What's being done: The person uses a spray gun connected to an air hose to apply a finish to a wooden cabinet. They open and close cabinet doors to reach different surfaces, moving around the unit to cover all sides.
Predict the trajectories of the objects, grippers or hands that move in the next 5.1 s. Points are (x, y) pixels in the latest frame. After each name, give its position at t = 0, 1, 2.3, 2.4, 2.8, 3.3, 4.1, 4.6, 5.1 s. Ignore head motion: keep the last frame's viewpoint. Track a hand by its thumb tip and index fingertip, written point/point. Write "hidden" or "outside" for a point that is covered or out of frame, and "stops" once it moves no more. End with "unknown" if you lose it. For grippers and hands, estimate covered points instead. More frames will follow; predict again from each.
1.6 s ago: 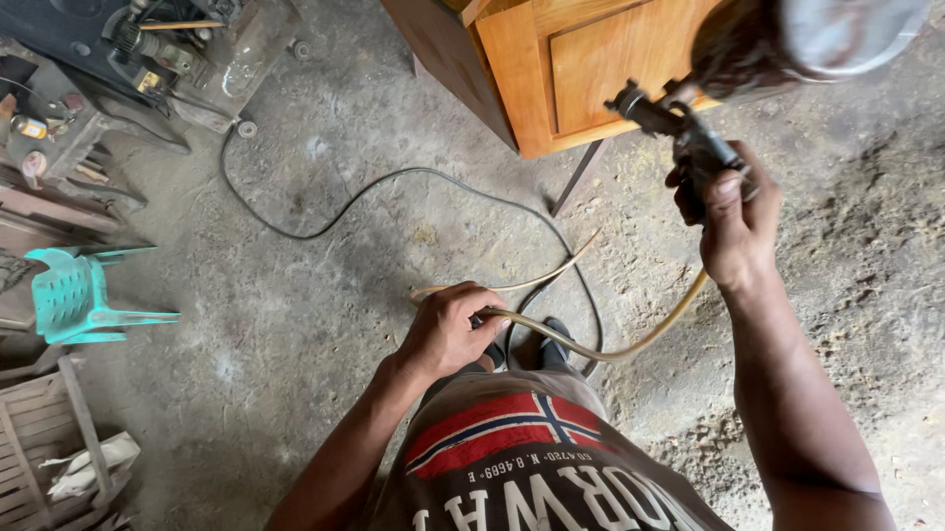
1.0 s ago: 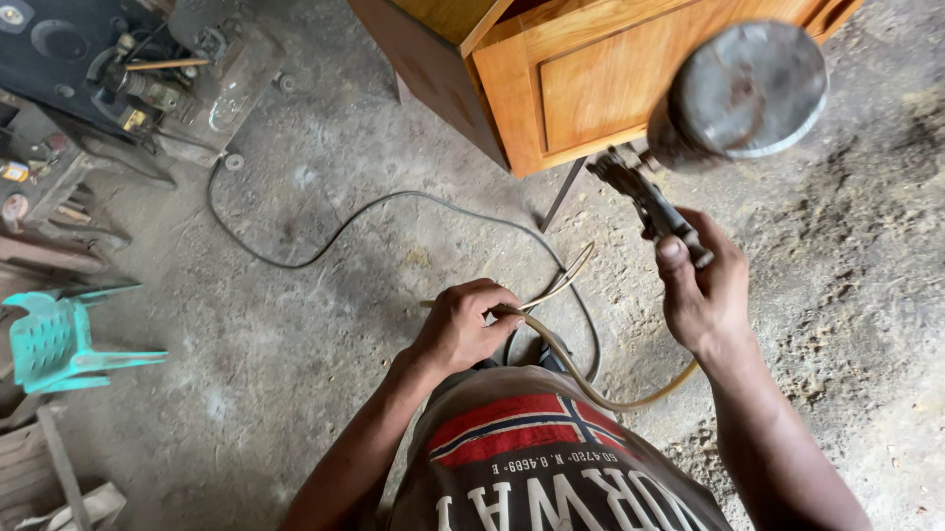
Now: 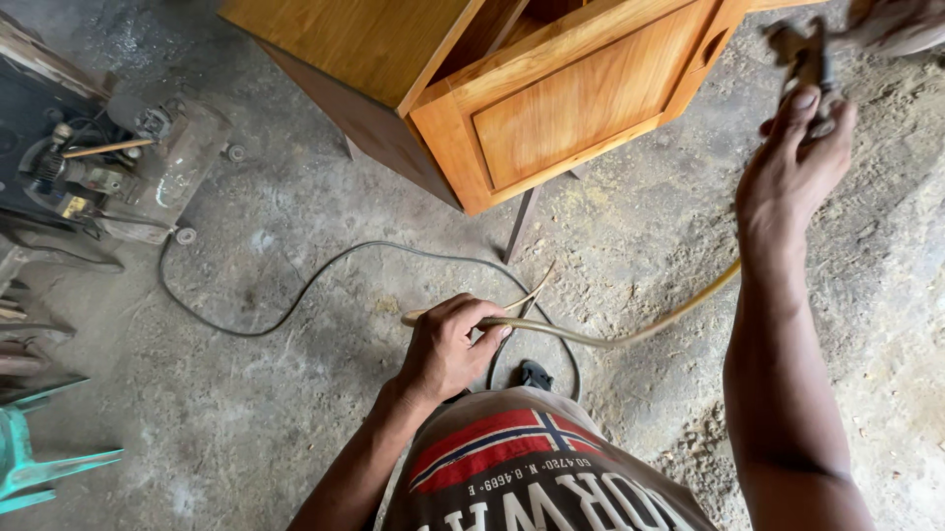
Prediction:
metal spray gun with cup: (827, 52) (850, 52) (633, 259) (632, 242) (761, 188) (771, 177) (739, 208) (815, 196) (706, 240)
yellowish air hose: (539, 326) (531, 331) (574, 374) (570, 373) (586, 369) (610, 365) (606, 377) (586, 379) (511, 380)
left hand: (504, 329)/(500, 315) (501, 332)/(500, 318) (566, 366)/(556, 361) (555, 362)/(546, 362) (556, 362)/(552, 350) (576, 358)/(575, 343) (576, 373)/(575, 358) (552, 373)/(552, 356) (485, 370)/(485, 350)
right hand: (812, 100)/(812, 85) (855, 125)/(878, 97) (640, 324)/(643, 298) (634, 305)/(636, 292) (738, 241)/(734, 243) (746, 233)/(740, 231) (718, 267)/(727, 262) (772, 246)/(766, 244) (677, 288)/(669, 290)

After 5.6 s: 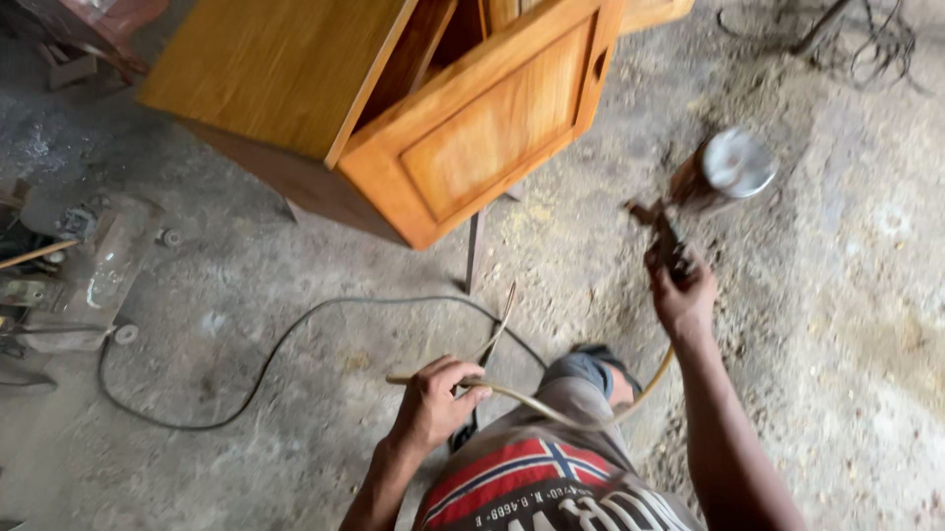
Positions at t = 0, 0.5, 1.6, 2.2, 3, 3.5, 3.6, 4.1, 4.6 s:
metal spray gun with cup: (694, 192) (679, 154) (710, 31) (722, 31) outside (632, 98) (627, 102) (669, 31) (602, 110)
yellowish air hose: (517, 395) (638, 310) (653, 260) (714, 152) (710, 169) (720, 182) (719, 183) (716, 167) (715, 169)
left hand: (486, 391)/(479, 372) (608, 310)/(593, 295) (617, 272)/(603, 275) (698, 165)/(683, 169) (701, 184)/(688, 192) (712, 191)/(696, 199) (713, 191)/(698, 199) (712, 180)/(699, 192) (710, 183)/(701, 190)
right hand: (650, 257)/(662, 246) (695, 209)/(684, 203) (758, 85)/(735, 58) (755, 57)/(740, 55) (723, 36)/(689, 39) (670, 116)/(660, 107) (668, 118)/(657, 106) (703, 64)/(685, 49) (644, 117)/(639, 96)

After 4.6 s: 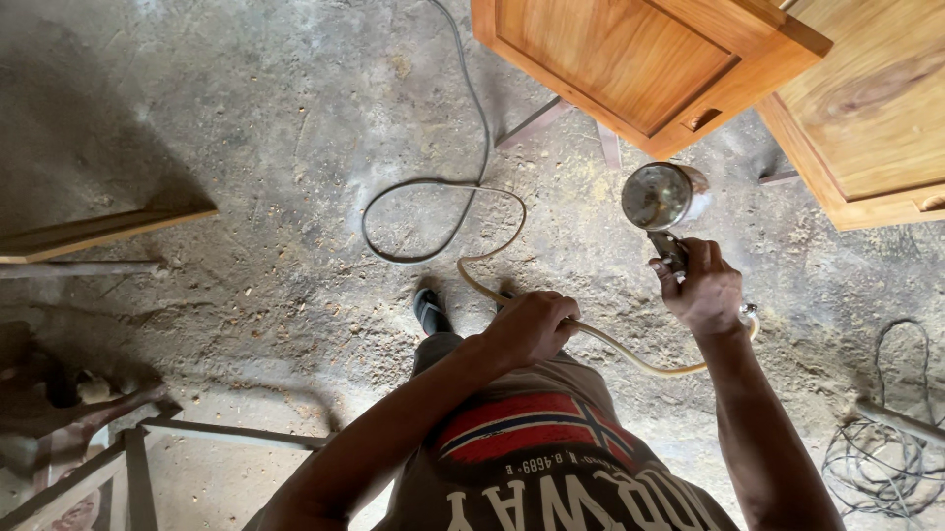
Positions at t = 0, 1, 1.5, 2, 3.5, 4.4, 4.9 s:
metal spray gun with cup: (660, 214) (665, 203) (690, 199) (662, 178) (637, 132) (601, 100) (617, 100)
yellowish air hose: (594, 332) (594, 327) (590, 320) (586, 318) (584, 301) (537, 286) (467, 265)
left hand: (578, 330)/(571, 324) (577, 323)/(571, 318) (571, 318)/(567, 315) (568, 319)/(564, 312) (561, 302)/(557, 298) (514, 288)/(510, 281) (440, 260)/(438, 251)
right hand: (656, 259)/(684, 251) (655, 250)/(686, 236) (672, 244)/(706, 201) (651, 227)/(681, 203) (628, 185)/(659, 154) (577, 160)/(611, 128) (570, 156)/(601, 144)

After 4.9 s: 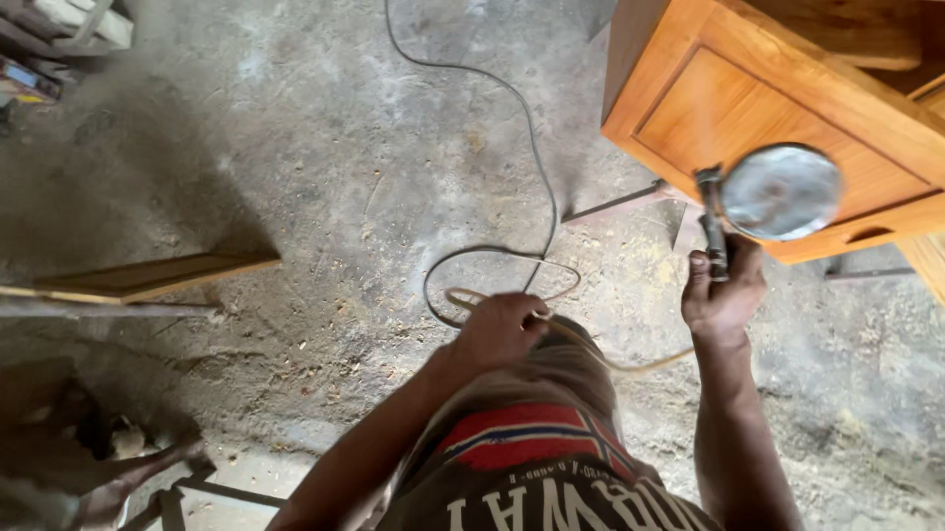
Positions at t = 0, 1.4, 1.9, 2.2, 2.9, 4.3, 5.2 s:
metal spray gun with cup: (750, 204) (671, 179) (526, 326) (529, 290) (502, 317) (807, 216) outside
yellowish air hose: (573, 336) (424, 186) (413, 208) (408, 204) (405, 209) (497, 249) (575, 329)
left hand: (547, 328)/(544, 318) (415, 153)/(426, 151) (415, 170)/(425, 167) (411, 174)/(419, 172) (408, 179)/(418, 176) (497, 219)/(507, 218) (576, 299)/(581, 300)
right hand: (696, 248)/(724, 239) (620, 174)/(637, 237) (434, 301)/(494, 315) (450, 275)/(489, 296) (423, 297)/(471, 310) (676, 260)/(667, 276) outside

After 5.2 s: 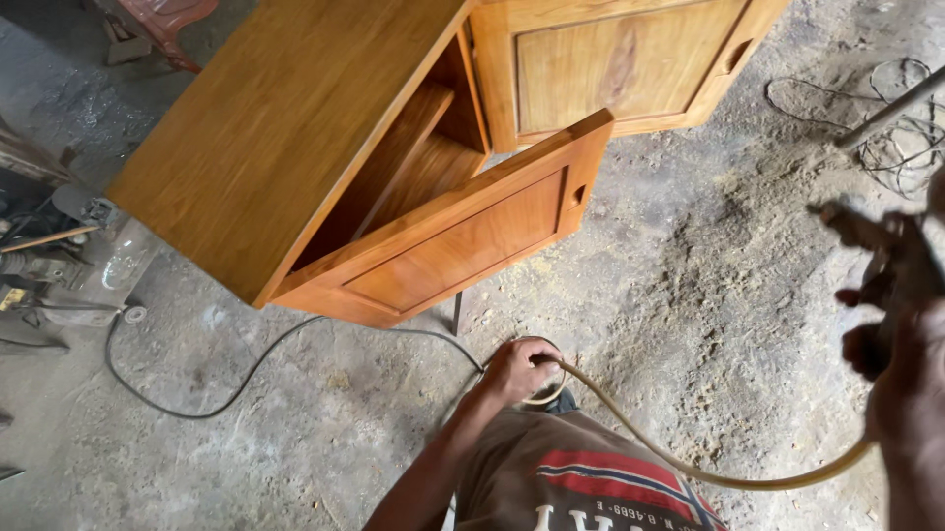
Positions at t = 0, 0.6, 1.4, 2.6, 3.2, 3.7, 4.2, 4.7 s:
metal spray gun with cup: (901, 258) (918, 274) outside outside outside outside outside outside
yellowish air hose: (585, 378) (777, 432) (767, 224) outside outside outside outside (735, 155)
pale wooden cabinet door with dark knot: (623, 65) (623, 65) (593, 104) (577, 85) (578, 64) (594, 45) (602, 17) (602, 17)
left hand: (556, 364)/(559, 358) (592, 350)/(593, 329) (760, 118)/(713, 92) (706, 62)/(670, 48) (674, 30)/(635, 40) (665, 19)/(639, 25) (786, 62)/(760, 71) (728, 184)/(722, 190)
right hand: (930, 311)/(896, 225) (931, 324)/(914, 261) outside outside outside outside outside outside

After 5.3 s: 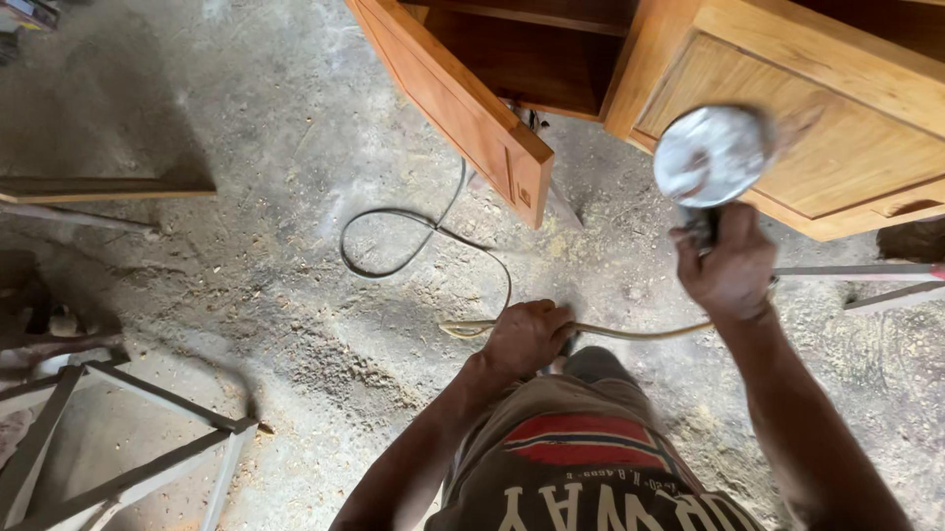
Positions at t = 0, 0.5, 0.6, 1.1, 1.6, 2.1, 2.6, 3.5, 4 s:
metal spray gun with cup: (709, 170) (639, 225) (659, 221) (773, 277) (893, 340) (719, 220) (716, 303) (566, 280) (550, 244)
yellowish air hose: (596, 330) (560, 359) (543, 350) (580, 356) (615, 356) (555, 334) (508, 341) (465, 263) (459, 253)
left hand: (573, 326)/(567, 321) (543, 350)/(537, 340) (532, 341)/(528, 329) (565, 338)/(567, 324) (595, 343)/(600, 332) (540, 317)/(551, 298) (499, 333)/(497, 322) (446, 245)/(448, 242) (442, 245)/(444, 240)
right hand: (675, 224)/(710, 211) (621, 267)/(635, 261) (627, 264)/(635, 257) (726, 297)/(719, 305) (825, 340)/(816, 342) (676, 268)/(665, 266) (667, 339)/(663, 318) (529, 291)/(553, 267) (517, 249)/(534, 240)

